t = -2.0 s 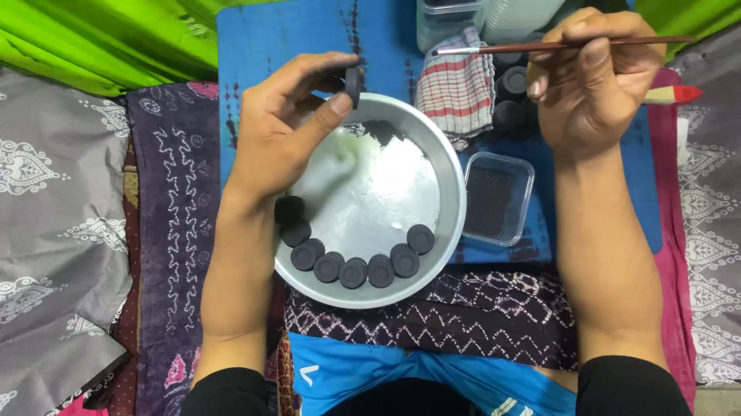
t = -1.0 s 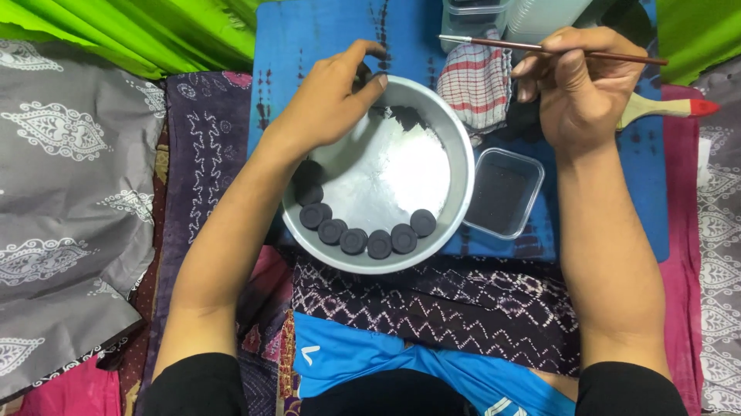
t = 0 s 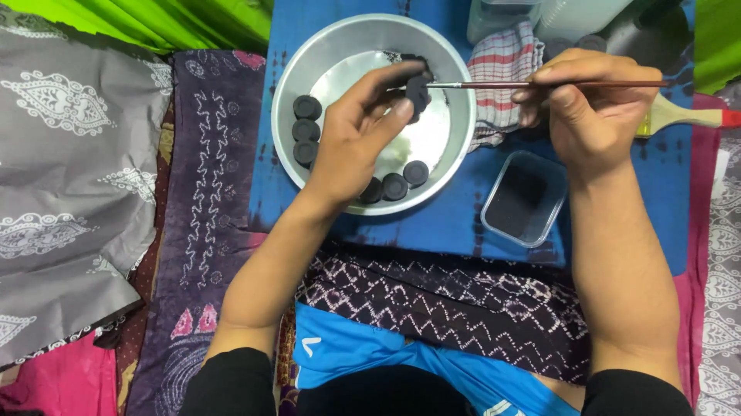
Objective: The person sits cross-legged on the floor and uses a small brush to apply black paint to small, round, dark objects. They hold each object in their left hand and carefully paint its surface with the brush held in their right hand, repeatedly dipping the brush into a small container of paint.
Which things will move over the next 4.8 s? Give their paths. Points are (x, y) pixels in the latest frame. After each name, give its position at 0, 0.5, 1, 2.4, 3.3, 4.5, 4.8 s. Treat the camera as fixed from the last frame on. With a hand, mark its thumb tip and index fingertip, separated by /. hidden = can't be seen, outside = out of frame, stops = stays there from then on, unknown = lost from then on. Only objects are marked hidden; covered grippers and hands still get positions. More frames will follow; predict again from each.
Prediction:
black round charcoal disc: (417, 94) (454, 53) (442, 70) (520, 186) (544, 201) (532, 197) (531, 197)
thin red-handled paintbrush: (548, 84) (592, 66) (561, 92) (713, 197) (642, 239) (632, 238) (626, 240)
left hand: (409, 113)/(418, 66) (439, 60)/(465, 24) (431, 75)/(452, 42) (516, 193)/(531, 162) (539, 212)/(546, 181) (528, 204)/(536, 176) (529, 203)/(537, 177)
right hand: (559, 100)/(548, 78) (603, 72)/(612, 56) (553, 104)/(555, 85) outside/(722, 187) (634, 229)/(631, 225) (619, 228)/(611, 223) (612, 232)/(604, 225)

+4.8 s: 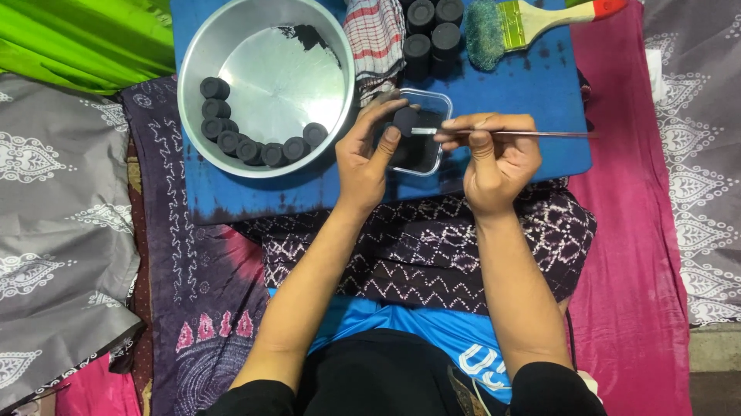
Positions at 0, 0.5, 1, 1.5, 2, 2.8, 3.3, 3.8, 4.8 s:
right hand: (483, 128)/(485, 127) (485, 122)/(487, 123) (497, 116)/(497, 117) (486, 127)/(488, 127) (483, 133)/(485, 131) (486, 130)/(484, 130) stops

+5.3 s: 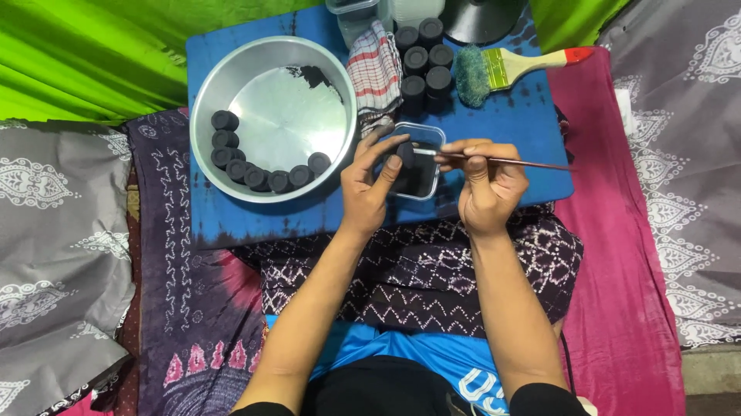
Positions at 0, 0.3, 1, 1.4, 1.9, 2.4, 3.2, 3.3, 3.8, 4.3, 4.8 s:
thin red-handled paintbrush: (492, 159) (494, 159) (492, 161) (494, 160) (496, 161) (491, 166) (498, 171) (499, 173) (498, 174) (493, 180) (502, 166)
left hand: (400, 157)/(405, 136) (400, 157)/(405, 136) (399, 158)/(406, 137) (397, 156)/(407, 139) (396, 161)/(410, 143) (391, 156)/(404, 140) (394, 160)/(407, 143) (393, 161)/(406, 144) (396, 161)/(407, 144) (401, 165)/(409, 147) (403, 167)/(413, 150)
right hand: (479, 154)/(472, 153) (481, 154)/(474, 155) (477, 155)/(469, 156) (481, 153)/(472, 156) (483, 155)/(475, 158) (478, 161)/(471, 163) (481, 168)/(475, 168) (481, 169)/(476, 168) (480, 172)/(474, 171) (475, 179)/(468, 176) (489, 161)/(481, 161)

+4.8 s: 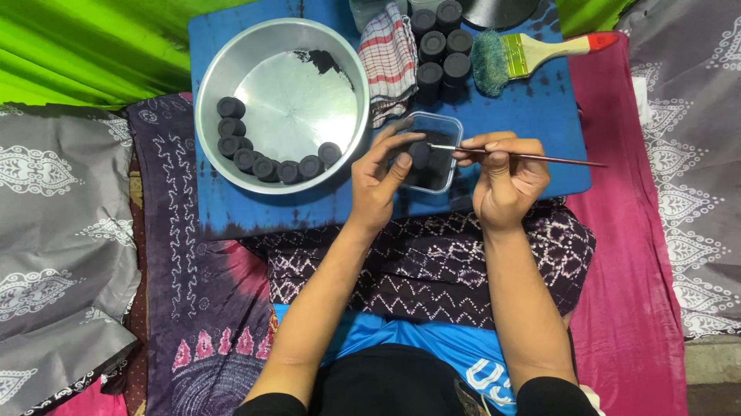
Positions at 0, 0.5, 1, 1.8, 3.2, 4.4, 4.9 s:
right hand: (503, 150)/(494, 149) (493, 167)/(484, 164) (500, 152)/(493, 152) (498, 167)/(488, 164) (512, 154)/(500, 153) (499, 157)/(489, 157) (510, 143)/(498, 145)

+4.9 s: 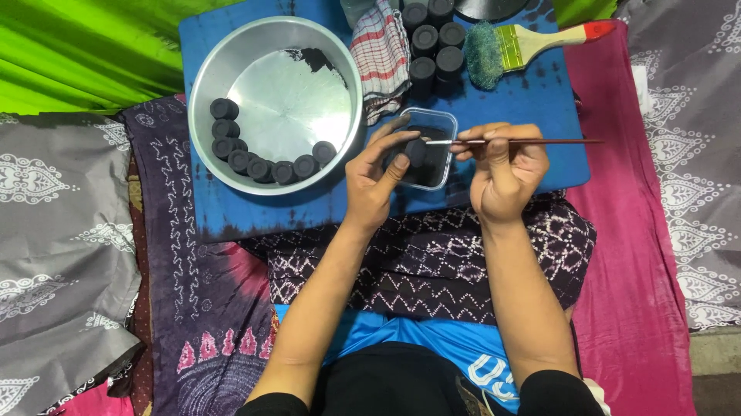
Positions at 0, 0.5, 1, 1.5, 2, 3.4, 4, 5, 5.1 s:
thin red-handled paintbrush: (513, 141) (513, 142) (514, 139) (508, 145) (506, 150) (504, 149) (501, 152) (510, 135) (510, 135)
right hand: (505, 137)/(494, 139) (504, 138)/(493, 139) (503, 134)/(492, 136) (496, 141)/(486, 143) (491, 147)/(482, 149) (488, 145)/(479, 149) (484, 147)/(476, 152) (496, 128)/(487, 133) (495, 127)/(487, 134)

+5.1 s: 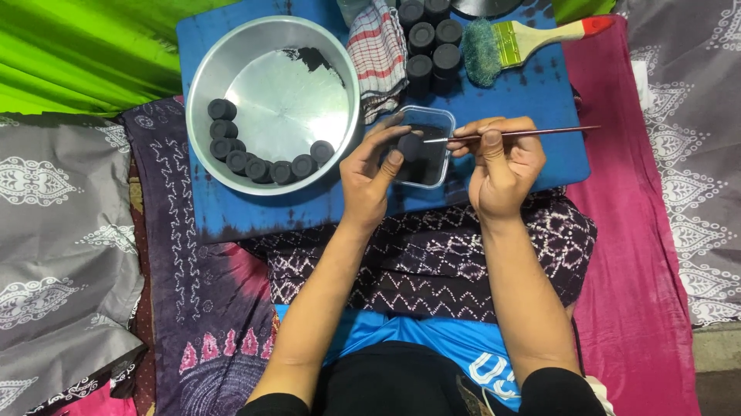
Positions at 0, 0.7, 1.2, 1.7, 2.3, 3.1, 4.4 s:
thin red-handled paintbrush: (511, 134) (510, 132) (513, 134) (509, 143) (510, 145) (503, 146) (504, 149)
right hand: (496, 126)/(487, 134) (498, 125)/(487, 131) (499, 127)/(489, 133) (495, 137)/(485, 139) (495, 140)/(485, 142) (488, 142)/(480, 142) (487, 145)/(479, 145)

